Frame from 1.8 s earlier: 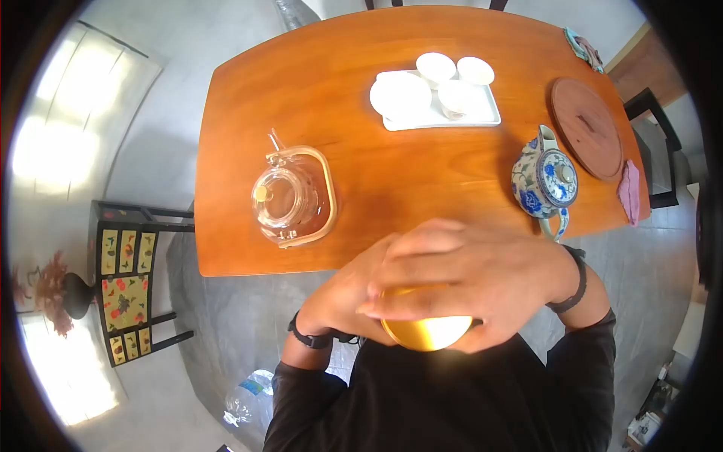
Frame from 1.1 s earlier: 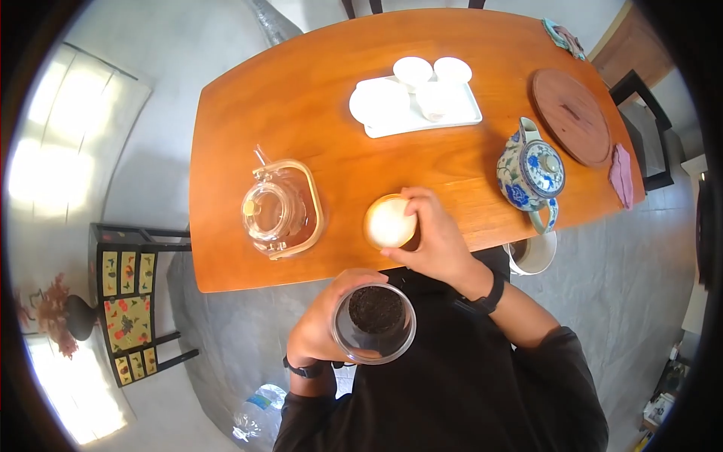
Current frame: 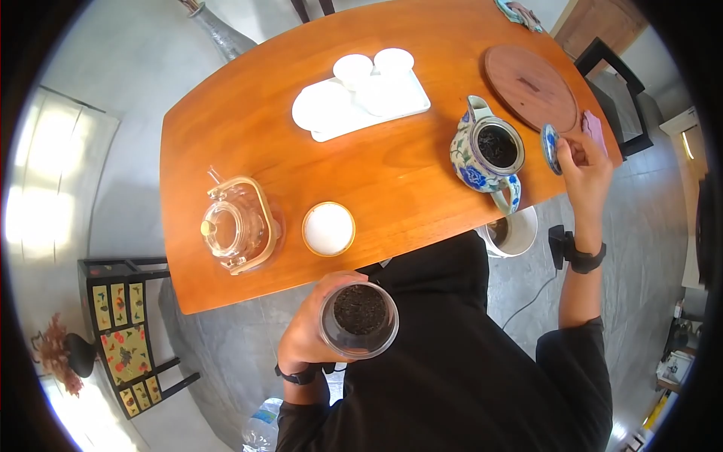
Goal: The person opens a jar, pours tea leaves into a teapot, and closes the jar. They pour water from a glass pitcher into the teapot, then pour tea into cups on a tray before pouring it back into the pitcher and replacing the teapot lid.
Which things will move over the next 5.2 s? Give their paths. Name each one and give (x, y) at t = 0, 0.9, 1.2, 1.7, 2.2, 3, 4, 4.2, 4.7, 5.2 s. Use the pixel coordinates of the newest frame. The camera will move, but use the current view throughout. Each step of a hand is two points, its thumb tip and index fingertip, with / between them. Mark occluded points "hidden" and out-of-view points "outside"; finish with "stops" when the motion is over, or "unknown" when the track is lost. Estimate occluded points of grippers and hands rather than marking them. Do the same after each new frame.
clear tea leaf jar: (359, 318) (415, 301) (428, 310) (484, 188) (476, 160) (488, 164) (364, 317) (296, 386) (305, 363) (335, 350)
blue floral teapot lid: (551, 149) (533, 178) stops
left hand: (370, 357)/(360, 280) (426, 327)/(401, 255) (436, 328)/(431, 267) (489, 223)/(488, 141) (479, 193)/(460, 121) (484, 196)/(483, 127) (392, 343)/(330, 272) (362, 403)/(287, 337) (341, 390)/(289, 330) (360, 375)/(321, 315)
right hand: (561, 139)/(565, 140) (459, 327)/(448, 322) (443, 325)/(435, 323) (490, 228)/(481, 220) (509, 142)/(503, 137) (478, 202)/(475, 193) (482, 177)/(478, 163) (388, 270)/(368, 229) (339, 266)/(320, 200) (322, 265)/(298, 220)

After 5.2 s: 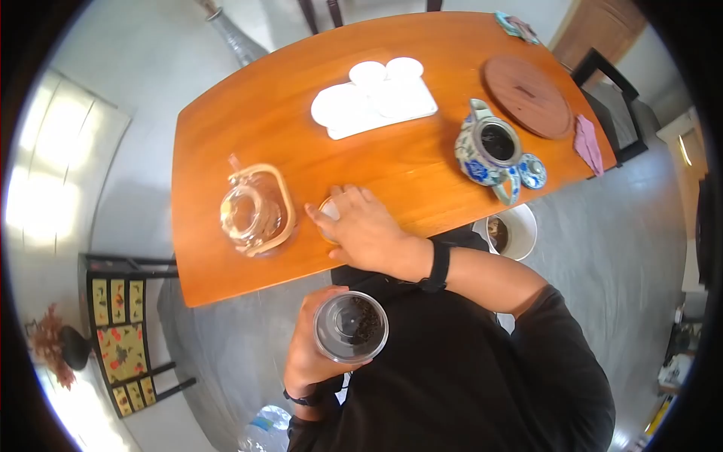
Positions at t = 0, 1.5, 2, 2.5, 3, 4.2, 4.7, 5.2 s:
clear tea leaf jar: (351, 325) hidden (182, 281) (183, 257) stops
yellow jar lid: (334, 217) (267, 339) (154, 283) (154, 259) stops
glass pitcher with wooden handle: (255, 214) (255, 214) (255, 214) (255, 216) (244, 221) (521, 163) (571, 176) (574, 177)
left hand: (373, 356)/(338, 293) (327, 340)/(274, 315) (189, 273)/(154, 280) (201, 263)/(158, 270) (266, 260)/(239, 214) (513, 211)/(560, 177) (569, 232)/(606, 187) (578, 239)/(600, 171)
right hand: (336, 250)/(316, 205) (295, 367)/(255, 330) (297, 222)/(302, 181) (273, 207)/(283, 187) (232, 225)/(230, 194) (599, 138)/(582, 109) (633, 147)/(619, 125) (600, 120)/(587, 111)

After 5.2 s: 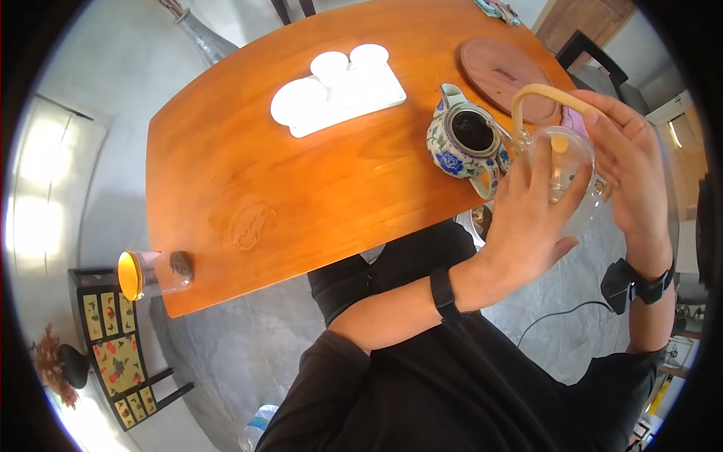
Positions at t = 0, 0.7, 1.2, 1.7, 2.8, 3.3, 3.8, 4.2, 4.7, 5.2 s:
glass pitcher with wooden handle: (559, 172) (550, 175) (541, 172) (551, 179) (273, 250) (187, 226) (198, 217) (209, 210) stops
left hand: (565, 238)/(590, 164) (574, 227)/(578, 138) (579, 224)/(570, 131) (580, 230)/(578, 139) (360, 270)/(359, 211) (231, 254)/(204, 210) (228, 248)/(207, 204) (236, 255)/(202, 206) (316, 201)/(310, 159) (359, 220)/(351, 187)
right hand: (590, 105)/(574, 95) (567, 83)/(551, 79) (549, 78)/(539, 78) (563, 88)/(552, 85) (338, 165)/(328, 123) (172, 201)/(174, 182) (190, 195)/(197, 172) (243, 188)/(256, 178) (521, 206)/(524, 200) (505, 153)/(511, 141)

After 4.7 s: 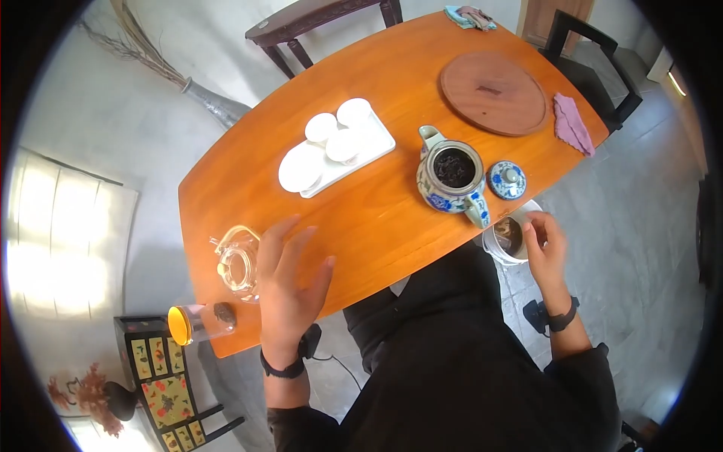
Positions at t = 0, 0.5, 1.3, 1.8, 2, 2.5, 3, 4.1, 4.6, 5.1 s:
blue floral ceramic teapot: (451, 176) (451, 176) (451, 176) (451, 176) (451, 176) (451, 176) (451, 176) (454, 179) (436, 184) (330, 180)
blue floral teapot lid: (506, 180) (502, 177) (449, 167) (453, 167) (453, 167) (453, 167) (453, 167) (460, 171) (445, 176) (323, 172)
white gaiwan lid: (302, 167) (302, 167) (302, 167) (327, 188) (339, 198) (377, 230) (331, 262) (316, 269) stops
left hand: (324, 260)/(311, 230) (365, 270)/(352, 244) (334, 271)/(320, 245) (294, 161)/(296, 152) (302, 162)/(294, 153) (353, 242)/(358, 233) (296, 289)/(319, 269) (478, 224)/(474, 177) (460, 243)/(447, 185) (355, 226)/(308, 180)
right hand: (524, 225)/(527, 219) (503, 175)/(507, 161) (445, 164)/(447, 149) (372, 247)/(374, 219) (400, 281)/(401, 263) (353, 272)/(354, 191) (339, 278)/(325, 250) (496, 206)/(480, 210) (486, 190)/(493, 222) (354, 169)/(382, 201)

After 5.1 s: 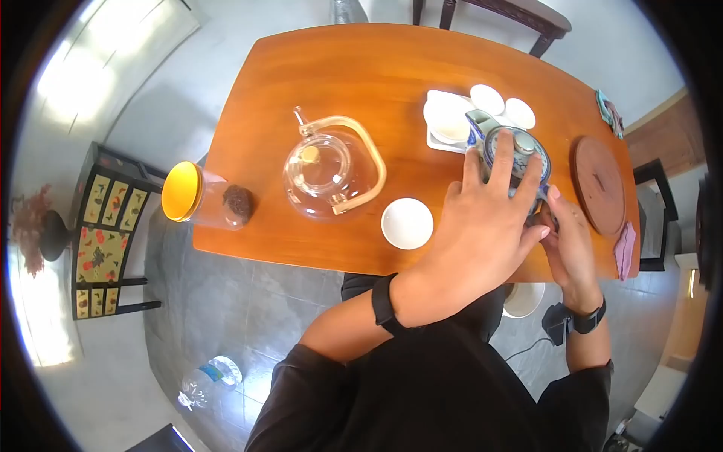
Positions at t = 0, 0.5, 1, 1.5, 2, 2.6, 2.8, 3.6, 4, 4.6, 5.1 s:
blue floral ceramic teapot: (511, 162) (492, 142) (485, 135) (464, 126) (450, 119) (437, 117) (436, 115) (547, 197) (613, 232) (626, 206) (590, 224)
blue floral teapot lid: (520, 153) (504, 130) (499, 122) (493, 118) (490, 112) (490, 112) (492, 110) (574, 211) (593, 239) (587, 220) (591, 220)
left hand: (533, 227)/(535, 158) (521, 206)/(521, 128) (506, 191)/(510, 115) (505, 184)/(500, 111) (504, 177)/(494, 103) (505, 175)/(489, 103) (503, 172)/(492, 102) (562, 261)/(587, 220) (584, 273)/(606, 246) (579, 255)/(602, 228) (572, 271)/(604, 239)
right hand: (556, 180)/(558, 223) (551, 147)/(561, 198) (548, 132)/(559, 177) (544, 122)/(560, 168) (541, 114)/(550, 147) (544, 114)/(550, 145) (547, 116)/(554, 148) (591, 253)/(581, 272) (592, 277)/(579, 286) (585, 258)/(570, 263) (605, 279)/(604, 275)

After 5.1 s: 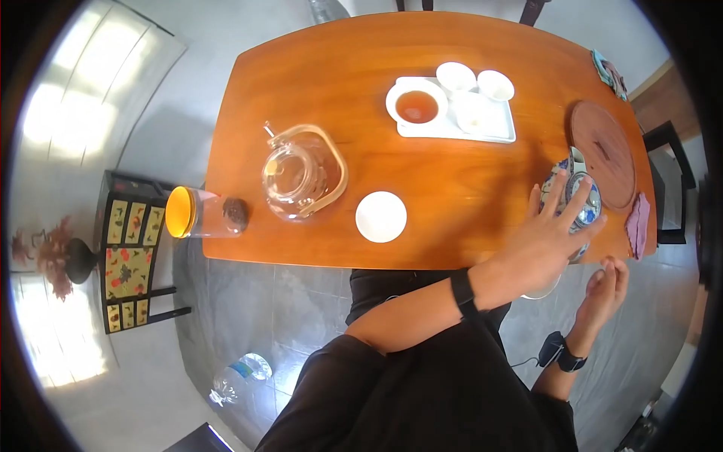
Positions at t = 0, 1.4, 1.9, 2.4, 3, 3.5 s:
white gaiwan lid: (381, 216) (427, 92) (416, 99) (425, 98) (471, 86) (525, 59)
white gaiwan bowl: (416, 104) (416, 104) (420, 115) (428, 106) (478, 107) (533, 77)
left hand: (566, 254)/(599, 216) (437, 135)/(361, 94) (438, 130)/(398, 73) (439, 128)/(425, 79) (495, 130)/(464, 52) (553, 110)/(529, 68)
right hand: (611, 260)/(611, 256) (436, 81)/(434, 71) (420, 102)/(412, 85) (479, 140)/(488, 119) (468, 145)/(481, 68) (513, 102)/(524, 35)

